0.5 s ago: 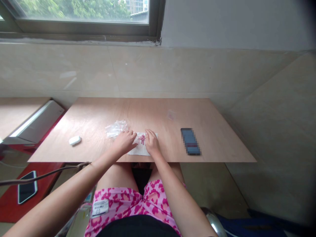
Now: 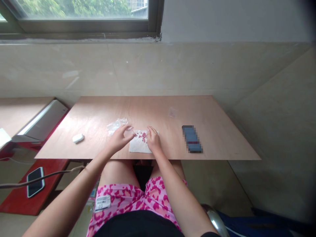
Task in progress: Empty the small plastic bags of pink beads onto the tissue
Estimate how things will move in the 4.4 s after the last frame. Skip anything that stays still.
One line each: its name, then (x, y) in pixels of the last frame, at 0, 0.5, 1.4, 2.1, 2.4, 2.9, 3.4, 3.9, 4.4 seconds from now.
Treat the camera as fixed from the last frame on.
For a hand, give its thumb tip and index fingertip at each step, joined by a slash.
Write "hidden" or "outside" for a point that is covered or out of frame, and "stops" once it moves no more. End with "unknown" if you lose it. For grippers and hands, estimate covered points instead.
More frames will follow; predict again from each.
small clear bag of pink beads: (172, 113) (172, 113) (171, 111) (146, 151) (140, 164) (143, 166) stops
right hand: (149, 130)/(146, 126) (149, 130)/(146, 127) (170, 116)/(170, 114) (149, 147)/(149, 146) (150, 156)/(151, 155) (142, 162)/(148, 166) (143, 163)/(143, 165) stops

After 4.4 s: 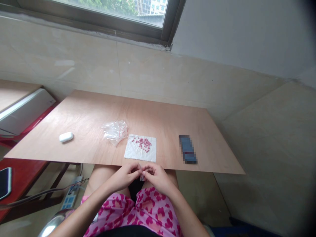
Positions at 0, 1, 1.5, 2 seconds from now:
left hand: (142, 172)/(141, 177) (142, 175)/(140, 180) (139, 177)/(137, 181) (137, 178)/(134, 181)
right hand: (140, 173)/(140, 173) (141, 175)/(142, 179) stops

